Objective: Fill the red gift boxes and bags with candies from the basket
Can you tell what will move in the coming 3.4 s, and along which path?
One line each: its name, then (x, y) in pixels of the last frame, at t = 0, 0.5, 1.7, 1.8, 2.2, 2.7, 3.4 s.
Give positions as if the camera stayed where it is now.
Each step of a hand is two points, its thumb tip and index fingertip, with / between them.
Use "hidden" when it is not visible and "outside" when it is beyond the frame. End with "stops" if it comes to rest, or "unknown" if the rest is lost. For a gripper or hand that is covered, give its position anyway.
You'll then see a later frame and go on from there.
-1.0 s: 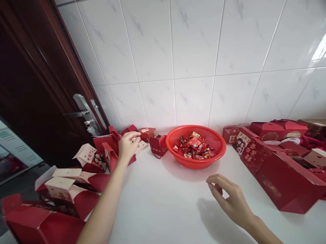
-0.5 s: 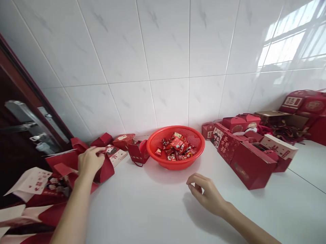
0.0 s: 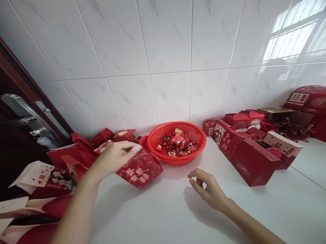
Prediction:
red floral gift box with gold characters: (140, 167) (178, 188) (175, 186) stops
left hand: (138, 148)/(139, 150) (189, 169)/(192, 170) unknown
right hand: (192, 180)/(189, 181) (187, 186)/(184, 175) (187, 156)/(179, 147) (187, 155)/(180, 147) (188, 135)/(186, 132) (188, 136)/(186, 131) (191, 137)/(185, 132)

